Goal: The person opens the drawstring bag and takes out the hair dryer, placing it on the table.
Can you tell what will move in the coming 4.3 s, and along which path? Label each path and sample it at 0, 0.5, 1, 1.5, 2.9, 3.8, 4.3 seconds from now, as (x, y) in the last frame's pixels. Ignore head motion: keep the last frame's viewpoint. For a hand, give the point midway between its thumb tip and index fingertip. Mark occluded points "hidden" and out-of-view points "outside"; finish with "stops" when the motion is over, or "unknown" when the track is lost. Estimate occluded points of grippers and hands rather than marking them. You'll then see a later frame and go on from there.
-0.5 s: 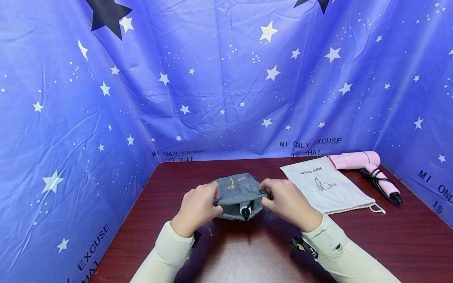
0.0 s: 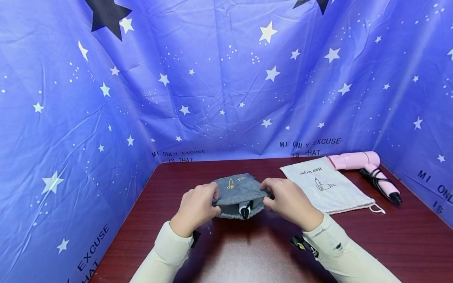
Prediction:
gray drawstring bag: (238, 193) (238, 193) (238, 193) (239, 193) (239, 204) stops
white hair dryer with black cord: (244, 209) (244, 209) (244, 209) (244, 209) (244, 209) (253, 221) (254, 219)
left hand: (221, 205) (220, 208) (219, 209) (216, 209) (227, 229) (226, 202) (221, 192)
right hand: (270, 194) (271, 196) (272, 198) (273, 198) (276, 210) (261, 228) (263, 226)

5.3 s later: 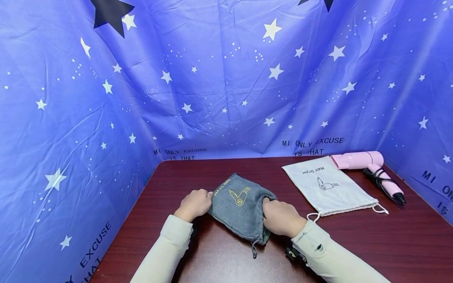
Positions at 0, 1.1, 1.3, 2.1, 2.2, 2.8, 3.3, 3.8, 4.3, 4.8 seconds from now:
gray drawstring bag: (242, 207) (241, 204) (240, 204) (237, 200) (236, 200) (234, 199) (232, 198) (230, 197) (228, 197) (225, 196)
left hand: (216, 196) (214, 199) (213, 197) (208, 189) (207, 189) (205, 187) (202, 187) (199, 186) (196, 185) (192, 187)

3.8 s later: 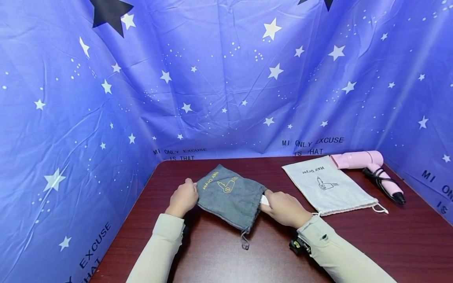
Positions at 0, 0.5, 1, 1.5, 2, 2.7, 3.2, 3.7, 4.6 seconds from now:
gray drawstring bag: (230, 197) (227, 197) (225, 196) (224, 197) (225, 197) (220, 197) (218, 195) (217, 195) (214, 200)
white hair dryer with black cord: (264, 200) (263, 199) (262, 199) (261, 199) (261, 199) (257, 197) (256, 196) stops
left hand: (199, 186) (195, 186) (192, 187) (194, 190) (199, 186) (194, 183) (191, 183) (188, 185) (194, 188)

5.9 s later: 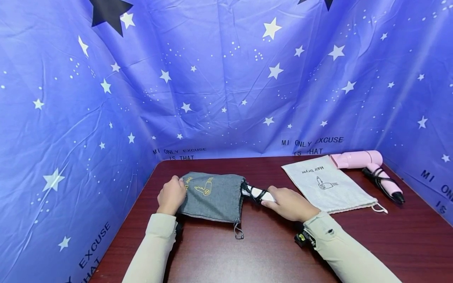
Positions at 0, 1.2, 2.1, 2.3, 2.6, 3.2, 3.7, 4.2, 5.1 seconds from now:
white hair dryer with black cord: (252, 192) (251, 189) (251, 189) (251, 189) (251, 189) (252, 186) (255, 182) (256, 181) (261, 175)
left hand: (185, 182) (183, 187) (183, 188) stops
right hand: (272, 201) (275, 200) (275, 200) (276, 201) (276, 200) (277, 199) (281, 198) (282, 196) (287, 193)

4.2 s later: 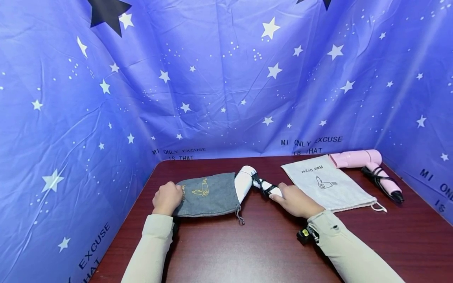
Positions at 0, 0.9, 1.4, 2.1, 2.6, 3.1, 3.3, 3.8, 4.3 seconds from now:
white hair dryer with black cord: (256, 181) (261, 175) (264, 172) (268, 170) (271, 167) (272, 165) stops
right hand: (281, 196) (286, 192) (288, 192) (289, 190) (287, 189) (287, 185) stops

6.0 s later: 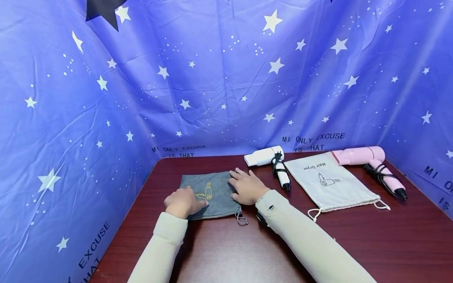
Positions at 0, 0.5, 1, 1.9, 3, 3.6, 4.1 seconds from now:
gray drawstring bag: (210, 196) (211, 195) (213, 194) (218, 193) (221, 191) (223, 189) (226, 187)
left hand: (204, 199) (208, 204) (208, 204) (211, 201) (221, 190) (224, 192) (227, 186)
right hand: (235, 189) (236, 193) (236, 195) (239, 199) (241, 206) (242, 210) (245, 211)

